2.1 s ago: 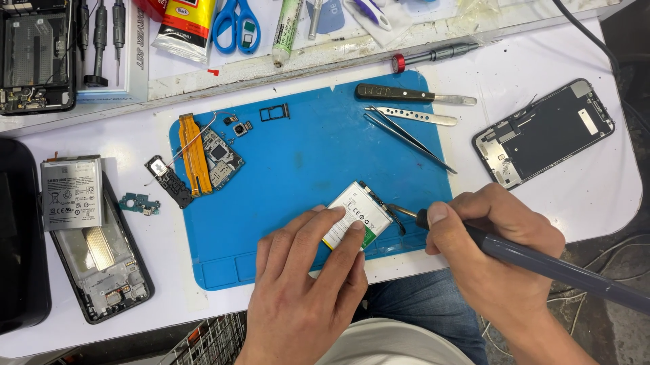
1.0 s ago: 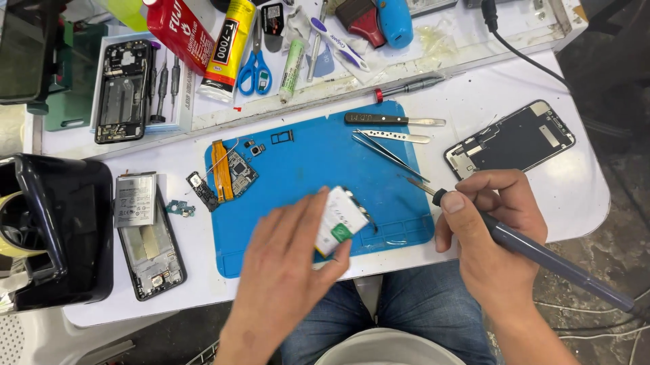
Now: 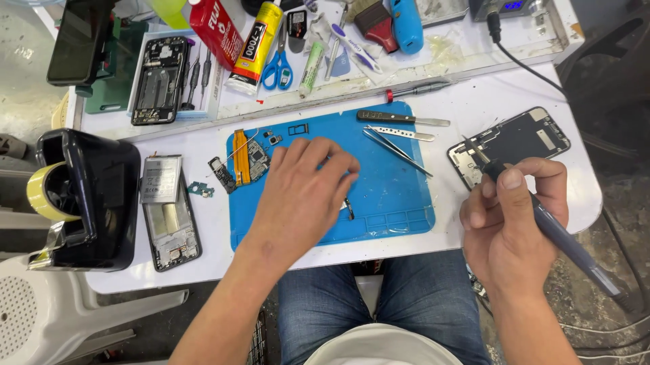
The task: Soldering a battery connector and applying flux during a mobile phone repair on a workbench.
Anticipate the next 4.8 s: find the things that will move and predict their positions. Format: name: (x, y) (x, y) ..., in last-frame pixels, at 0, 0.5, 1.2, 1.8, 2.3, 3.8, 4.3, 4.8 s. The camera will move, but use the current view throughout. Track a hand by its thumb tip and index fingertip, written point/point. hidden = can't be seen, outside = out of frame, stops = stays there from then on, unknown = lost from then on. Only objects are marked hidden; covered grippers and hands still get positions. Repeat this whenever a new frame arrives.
soldering iron with dark blue-grey handle: (543, 221) (557, 224) (545, 225) (546, 227) (543, 225) (538, 228) stops
curved metal tweezers: (397, 152) (402, 151) (332, 206) (334, 207) (311, 233) (299, 144) stops
left hand: (352, 175)/(352, 172) (377, 159)/(383, 154) (322, 213)/(333, 195) (319, 215)/(335, 198) (294, 242)/(307, 226) (285, 158)/(298, 135) (292, 158)/(305, 139) (293, 154)/(304, 137)
right hand: (511, 170)/(518, 178) (530, 180)/(534, 181) (505, 182)/(515, 178) (505, 183)/(516, 179) (504, 182)/(516, 178) (499, 188)/(508, 184) stops

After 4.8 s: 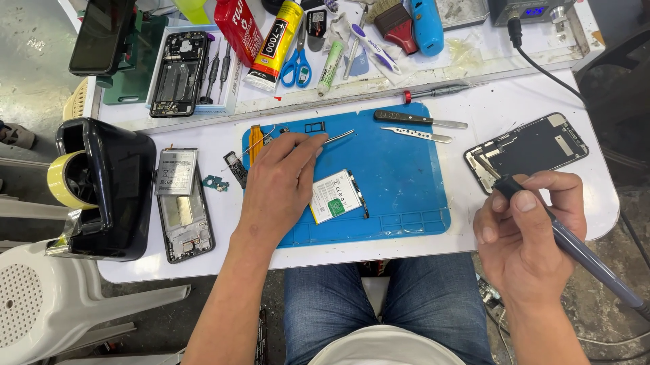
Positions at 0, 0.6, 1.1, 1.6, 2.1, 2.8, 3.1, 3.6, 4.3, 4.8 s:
soldering iron with dark blue-grey handle: (561, 235) (560, 235) (561, 235) (560, 235) (560, 235) (560, 236) (561, 236) (561, 236) (561, 236) (615, 182)
curved metal tweezers: (324, 143) (327, 141) (325, 139) (324, 141) (327, 140) (327, 141) (332, 140) (330, 142) (328, 137) (313, 204)
left hand: (314, 152)/(326, 135) (319, 151)/(330, 133) (316, 148)/(327, 131) (317, 150)/(327, 133) (319, 149)/(330, 132) (320, 150)/(330, 132) (325, 149)/(334, 130) (323, 151)/(334, 136) (321, 146)/(330, 128) (313, 213)/(318, 207)
right hand: (521, 194)/(532, 190) (520, 194)/(530, 190) (522, 195)/(532, 191) (522, 194)/(533, 190) (522, 194)/(533, 190) (520, 196)/(532, 189) (520, 194)/(531, 190) (521, 194)/(532, 190) (521, 194)/(533, 190) (544, 149)/(572, 140)

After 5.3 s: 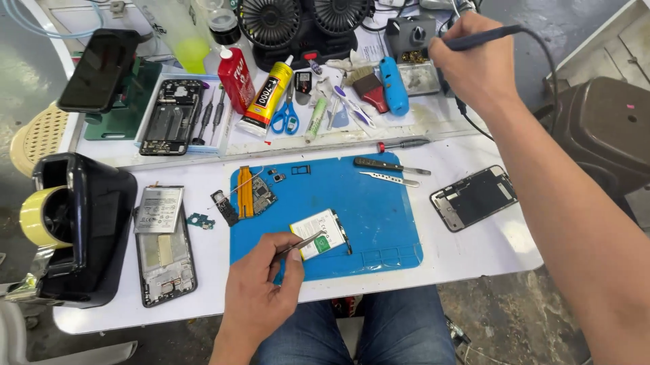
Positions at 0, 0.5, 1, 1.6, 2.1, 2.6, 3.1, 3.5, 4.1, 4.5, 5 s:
soldering iron with dark blue-grey handle: (465, 43) (433, 81) (450, 44) (475, 54) (524, 57) (573, 103) (566, 252) (559, 258) (497, 268) (492, 257) (478, 252)
white phone battery with green sticker: (318, 234) (318, 234) (318, 234) (318, 236) (329, 235) (349, 229) (368, 229) stops
curved metal tweezers: (297, 246) (297, 247) (294, 246) (301, 241) (314, 234) (334, 235) (352, 235) (353, 241) stops
left hand: (299, 260)/(300, 242) (301, 258)/(305, 243) (296, 254)/(301, 243) (323, 262)/(310, 232) (332, 257)/(323, 223) (349, 251)/(344, 222) (369, 249)/(363, 219) (369, 249)/(362, 225) (357, 237)/(364, 221) (347, 235)/(364, 222) (347, 235)/(363, 223)
right hand: (432, 41)/(448, 56) (425, 74)/(416, 74) (424, 47)/(427, 57) (465, 44)/(473, 41) (493, 45)/(495, 56) (547, 77)/(545, 85) (537, 224)/(531, 216) (527, 229)/(525, 215) (443, 244)/(445, 238) (435, 231)/(447, 243) (424, 228)/(430, 241)

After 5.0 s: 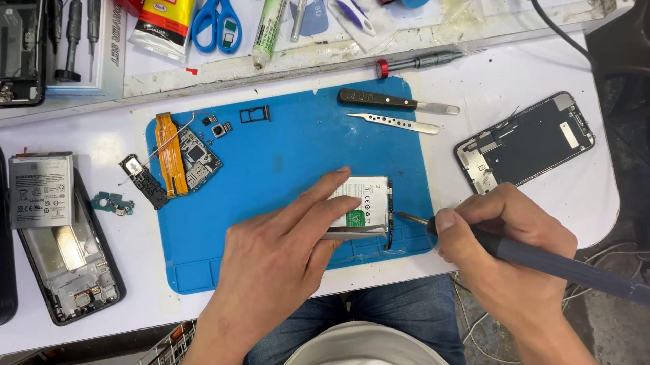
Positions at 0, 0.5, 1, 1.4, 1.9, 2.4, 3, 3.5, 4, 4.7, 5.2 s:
soldering iron with dark blue-grey handle: (528, 255) (524, 258) (527, 258) (526, 259) (520, 255) (523, 252) (541, 256) (537, 262) (602, 258) outside outside
curved metal tweezers: (343, 232) (341, 233) (340, 234) (339, 234) (338, 234) (337, 234) (337, 232) (337, 232) (326, 227) (306, 208) (310, 205)
left hand: (328, 224)/(351, 205) (329, 226)/(350, 203) (327, 226)/(350, 203) (330, 228)/(350, 203) (334, 229)/(350, 202) (333, 229)/(349, 202) (342, 233)/(350, 183) (337, 234)/(344, 167) (347, 243)/(342, 201) (300, 234)/(316, 186) (287, 232)/(309, 183)
right hand: (444, 209)/(451, 228) (444, 206)/(453, 230) (445, 205)/(453, 229) (443, 205)/(453, 232) (441, 203)/(451, 230) (447, 201)/(457, 227) (469, 202)/(478, 229) (454, 205)/(467, 219) (559, 220)/(526, 163) outside outside

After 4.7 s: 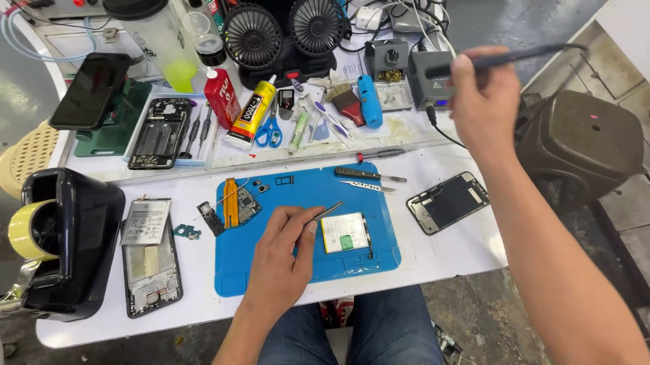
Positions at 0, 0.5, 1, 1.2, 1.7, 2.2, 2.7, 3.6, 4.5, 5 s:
soldering iron with dark blue-grey handle: (481, 63) (404, 58) (408, 57) (408, 57) hidden hidden hidden hidden hidden hidden
curved metal tweezers: (317, 217) (319, 213) (369, 149) (380, 109) (397, 116) (368, 167) (373, 176) (376, 180) (379, 182) (380, 184)
green-labelled flux syringe: (298, 133) (298, 133) (298, 133) (306, 122) (356, 168) (364, 194) (365, 201) stops
left hand: (313, 229)/(322, 207) (306, 226)/(319, 203) (343, 159)/(345, 149) (312, 133)/(298, 120) (357, 181)/(357, 177) (368, 202)/(365, 194) (371, 209)/(366, 204) (372, 212)/(362, 205) (371, 213)/(366, 208) (371, 213)/(367, 208)
right hand: (463, 58)/(465, 62) (390, 60)/(400, 52) (379, 133)/(358, 149) (391, 100)/(372, 107) (407, 103)/(413, 78) (359, 154)/(365, 151) (368, 163)/(370, 166) (372, 167)/(373, 172) (376, 170)/(370, 167) (376, 171)/(376, 171)

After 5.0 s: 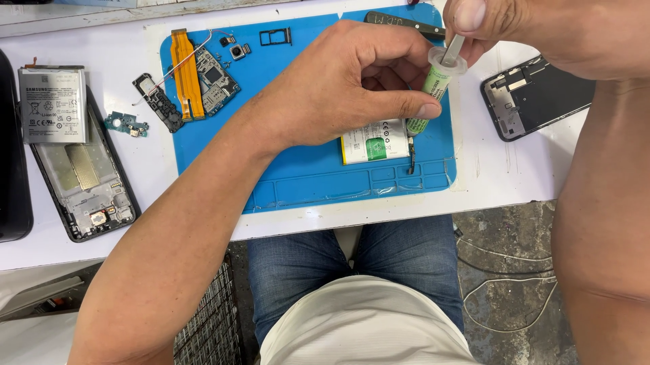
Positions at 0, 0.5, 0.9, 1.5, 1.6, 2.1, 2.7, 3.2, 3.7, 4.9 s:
curved metal tweezers: (454, 48) (453, 48) (453, 44) (451, 44) (450, 46) (450, 50) (451, 51) (454, 48) outside (363, 27)
green-labelled flux syringe: (432, 92) (431, 92) (431, 90) (432, 91) (432, 89) (432, 90) (432, 90) (434, 89) outside hidden
left hand: (443, 111)/(435, 99) (443, 113)/(438, 98) (443, 108)/(437, 96) (443, 109)/(448, 92) (443, 112)/(445, 95) (443, 112)/(448, 92) (442, 111)/(447, 94) (447, 111)/(440, 97) outside (365, 29)/(366, 8)
right hand: (455, 19)/(448, 21) (458, 18)/(447, 26) (453, 13)/(433, 1) (449, 14)/(439, 9) (449, 16)/(442, 15) (453, 18)/(445, 14) (452, 19)/(450, 16) (456, 15)/(454, 14) outside outside

